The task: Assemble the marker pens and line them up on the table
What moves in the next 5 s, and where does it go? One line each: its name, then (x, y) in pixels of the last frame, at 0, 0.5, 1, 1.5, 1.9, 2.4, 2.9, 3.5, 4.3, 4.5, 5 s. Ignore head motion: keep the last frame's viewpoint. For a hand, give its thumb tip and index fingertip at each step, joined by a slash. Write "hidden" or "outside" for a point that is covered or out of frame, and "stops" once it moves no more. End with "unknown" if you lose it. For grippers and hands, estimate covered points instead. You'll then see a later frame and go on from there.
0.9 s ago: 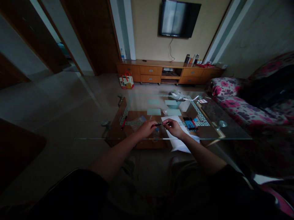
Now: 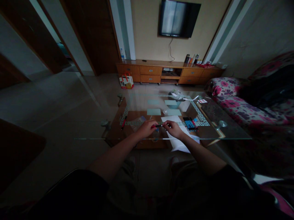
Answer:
red and black marker pen: (158, 126) (158, 126) (158, 127) (160, 123) (160, 124) (161, 123) (163, 120) (187, 119) hidden hidden hidden
left hand: (157, 128)/(159, 127) (156, 129)/(158, 127) (156, 129)/(159, 128) (157, 125)/(157, 128) (156, 127)/(156, 128) (155, 128)/(157, 126) (159, 133)/(160, 129) (157, 131)/(158, 129) (140, 120)/(140, 120) (129, 121)/(128, 119) (126, 123)/(125, 122)
right hand: (163, 124)/(164, 127) (162, 126)/(163, 128) (162, 126)/(163, 129) (167, 121)/(166, 123) (166, 122)/(166, 126) (169, 118)/(168, 123) (162, 123)/(163, 123) (184, 124)/(184, 123) (183, 122)/(184, 123) (180, 122)/(181, 122) (178, 123)/(179, 123)

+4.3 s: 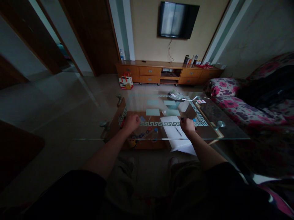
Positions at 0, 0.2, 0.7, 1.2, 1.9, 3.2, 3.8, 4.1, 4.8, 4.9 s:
red and black marker pen: (123, 125) (123, 124) (124, 121) (138, 116) (154, 124) stops
left hand: (139, 120)/(139, 120) (128, 121)/(127, 119) (125, 123)/(124, 122) (136, 119)/(138, 118) (153, 126)/(154, 125) (154, 127)/(153, 128) stops
right hand: (182, 122)/(183, 123) (179, 122)/(180, 122) (177, 123)/(177, 123) (170, 121)/(170, 123) (161, 120)/(162, 129) (159, 123)/(160, 129) (159, 124)/(159, 129) (159, 126)/(159, 127) (160, 124)/(161, 129) (160, 124)/(161, 128)

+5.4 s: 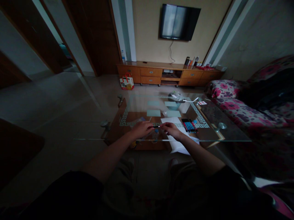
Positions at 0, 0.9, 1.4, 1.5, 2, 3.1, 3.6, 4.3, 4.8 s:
right hand: (161, 126)/(161, 128) (167, 126)/(167, 126) (172, 128)/(170, 128) (172, 128)/(170, 128) (169, 126)/(168, 121) (157, 131)/(157, 131) (157, 131)/(157, 131) (157, 131)/(157, 131) (158, 131)/(159, 130)

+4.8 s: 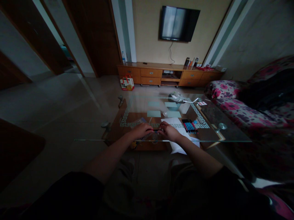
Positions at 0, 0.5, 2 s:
small black pen part: hidden (168, 123) (171, 128)
right hand: (158, 132)/(159, 131) (164, 123)/(163, 122) (173, 130)/(170, 126)

